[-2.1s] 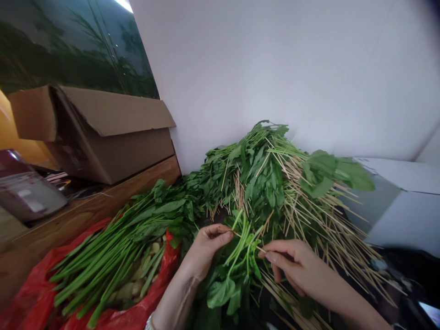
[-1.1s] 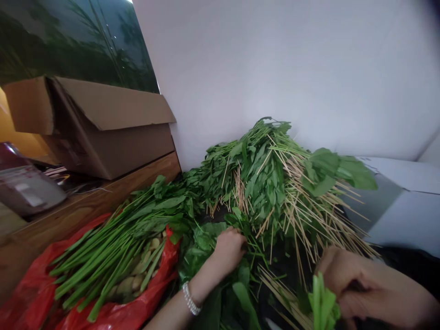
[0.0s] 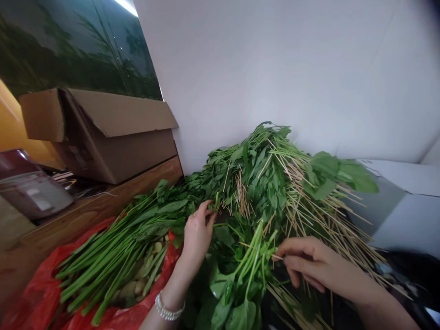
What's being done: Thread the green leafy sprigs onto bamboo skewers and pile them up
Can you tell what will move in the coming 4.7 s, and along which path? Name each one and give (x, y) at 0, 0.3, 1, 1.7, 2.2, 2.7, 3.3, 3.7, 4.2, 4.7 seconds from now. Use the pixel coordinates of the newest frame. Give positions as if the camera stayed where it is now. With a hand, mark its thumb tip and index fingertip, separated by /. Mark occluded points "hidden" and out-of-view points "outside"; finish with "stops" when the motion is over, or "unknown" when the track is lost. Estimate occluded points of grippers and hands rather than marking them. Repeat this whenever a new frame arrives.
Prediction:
bamboo skewer with leafy sprigs: (260, 251) (258, 246) (256, 232) (262, 239) (289, 302) (264, 265) (252, 244) (252, 244) (252, 244) (250, 247)
green leafy sprig: (216, 225) (220, 225) (230, 240) hidden hidden hidden hidden hidden hidden hidden
green leafy sprig: hidden hidden hidden hidden (205, 245) (213, 236) (222, 253) (221, 254) (221, 255) (222, 259)
left hand: (216, 215)/(215, 202) (222, 215)/(222, 211) (238, 233)/(237, 220) (218, 232)/(213, 243) (206, 225)/(206, 227) (222, 219)/(225, 213) (234, 233)/(237, 228) (234, 234)/(235, 233) (234, 235)/(235, 238) (238, 239)/(236, 240)
right hand: (278, 262)/(273, 265) (277, 256)/(270, 259) (273, 239)/(264, 238) (277, 245)/(272, 253) (305, 304)/(302, 302) (285, 273)/(281, 279) (270, 259)/(263, 259) (270, 258)/(263, 262) stops

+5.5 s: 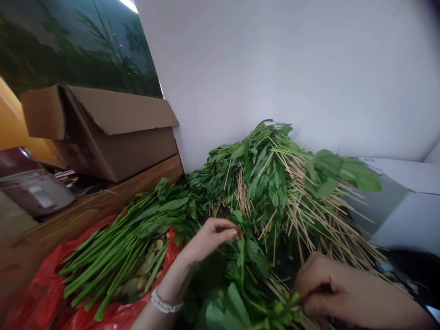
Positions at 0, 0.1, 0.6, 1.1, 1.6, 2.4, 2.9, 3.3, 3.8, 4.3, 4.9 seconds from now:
bamboo skewer with leafy sprigs: (278, 313) (271, 319) (253, 313) (249, 228) (251, 234) (252, 234) (252, 235) (248, 238) (241, 226) (253, 142) (271, 128)
green leafy sprig: hidden hidden (247, 257) (213, 221) (219, 214) (228, 235) (230, 237) (231, 243) hidden hidden hidden
left hand: (242, 236)/(246, 239) (255, 244)/(259, 246) (256, 256)/(256, 256) (223, 203)/(227, 202) (218, 199)/(221, 193) (238, 223)/(239, 220) (241, 227)/(240, 229) (240, 232)/(237, 232) (235, 236)/(239, 234) (203, 223)/(194, 207) (213, 240)/(211, 229)
right hand: (298, 304)/(289, 304) (300, 316)/(292, 315) (288, 310)/(278, 317) (272, 248)/(262, 242) (271, 262)/(262, 246) (271, 260)/(261, 246) (270, 262)/(260, 248) (269, 262)/(258, 251) (274, 259)/(262, 248) (304, 181)/(292, 180) (287, 153)/(291, 145)

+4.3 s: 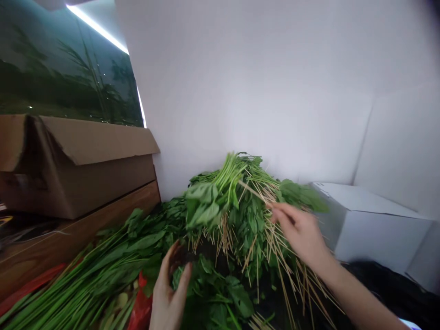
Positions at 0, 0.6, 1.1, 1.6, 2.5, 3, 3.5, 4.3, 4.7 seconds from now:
bamboo skewer with leafy sprigs: (232, 179) (247, 162) stops
bamboo skewer: hidden hidden hidden hidden (273, 324) (238, 285) (237, 284) (235, 291) (232, 300)
green leafy sprig: hidden hidden hidden (209, 310) (212, 286) (214, 309) (211, 309) (213, 311) (221, 325)
left hand: (186, 261)/(175, 243) (195, 282)/(193, 268) (196, 283)/(197, 272) (210, 299)/(215, 298) (217, 261)/(221, 252) (221, 280)/(221, 275) (220, 279)/(222, 289) (222, 289)/(220, 285) (229, 298)/(227, 300)
right hand: (275, 210)/(267, 209) (262, 182)/(264, 176) (272, 187)/(267, 179) outside (276, 317)/(271, 328) (251, 292)/(237, 287) (251, 291)/(236, 284) (246, 296)/(234, 298) (242, 300)/(231, 307)

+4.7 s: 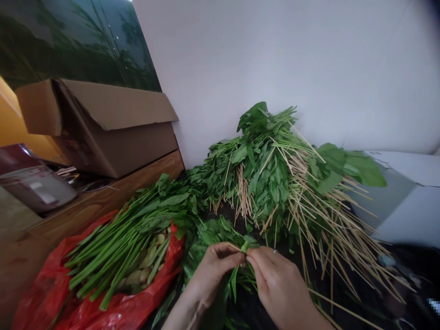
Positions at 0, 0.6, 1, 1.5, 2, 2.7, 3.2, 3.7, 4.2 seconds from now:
bamboo skewer: (246, 254) (267, 231) (271, 225) (267, 231) (255, 237) (255, 242) (254, 246) (249, 251) (248, 251)
green leafy sprig: (235, 271) (244, 253) (247, 250) (243, 246) (238, 252) (236, 256) (234, 258) (230, 263) (238, 268)
green leafy sprig: hidden hidden (222, 247) (211, 229) (224, 243) (223, 250) (223, 255) (221, 263) (227, 270)
left hand: (244, 253)/(241, 253) (238, 240)/(242, 236) (239, 235)/(237, 229) (209, 207)/(205, 202) (228, 221)/(226, 216) (233, 228)/(232, 223) (234, 236)/(231, 233) (231, 240)/(228, 236) (240, 246)/(235, 241)
right hand: (256, 256)/(245, 259) (279, 237)/(269, 242) (287, 235)/(274, 233) (279, 239)/(265, 236) (270, 246)/(254, 240) (267, 250)/(253, 253) (265, 254)/(253, 261) (260, 258)/(246, 264) (257, 258)/(248, 268)

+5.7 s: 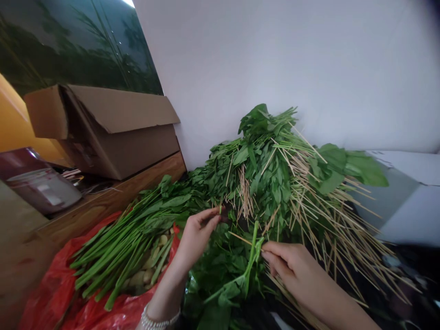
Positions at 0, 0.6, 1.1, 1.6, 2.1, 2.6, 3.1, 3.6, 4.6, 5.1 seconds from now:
bamboo skewer: (254, 246) (254, 241) (254, 242) (254, 245) (254, 246) (250, 253) (284, 283) (270, 258) (260, 245) (257, 247)
green leafy sprig: (219, 237) (222, 249) (224, 251) (224, 253) (227, 254) (233, 268) hidden hidden hidden hidden
green leafy sprig: hidden hidden hidden hidden hidden hidden hidden (225, 265) (229, 256) (229, 256)
left hand: (224, 217)/(224, 210) (229, 225)/(226, 220) (230, 227)/(228, 223) (232, 228)/(229, 225) (231, 233)/(229, 231) (241, 246)/(239, 247) (231, 242)/(234, 241) (239, 253)/(243, 252) (236, 234)/(236, 231) (235, 236)/(235, 233)
right hand: (266, 252)/(274, 274) (267, 251)/(275, 272) (267, 252)/(275, 272) (265, 253)/(276, 273) (264, 255)/(274, 274) (259, 260)/(269, 279) (298, 281)/(316, 304) (287, 268)/(301, 291) (272, 252)/(280, 275) (268, 254)/(279, 280)

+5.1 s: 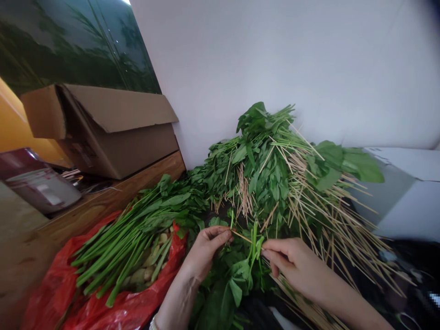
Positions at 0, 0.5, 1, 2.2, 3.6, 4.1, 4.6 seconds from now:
bamboo skewer: (254, 244) (253, 247) (273, 267) (253, 243) (252, 246) (249, 250) (295, 264)
green leafy sprig: (227, 253) (227, 255) (264, 287) (239, 261) (235, 263) hidden hidden
green leafy sprig: hidden hidden hidden (227, 256) (226, 262) (233, 271) hidden
left hand: (233, 233)/(233, 230) (236, 237)/(235, 239) (221, 230)/(225, 228) (226, 226)/(226, 222) (230, 233)/(227, 232) (240, 246)/(236, 245) (239, 255)/(241, 252)
right hand: (265, 250)/(275, 275) (262, 253)/(272, 277) (286, 270)/(304, 293) (264, 249)/(275, 273) (260, 253)/(271, 277) (255, 254)/(264, 277) (298, 268)/(309, 289)

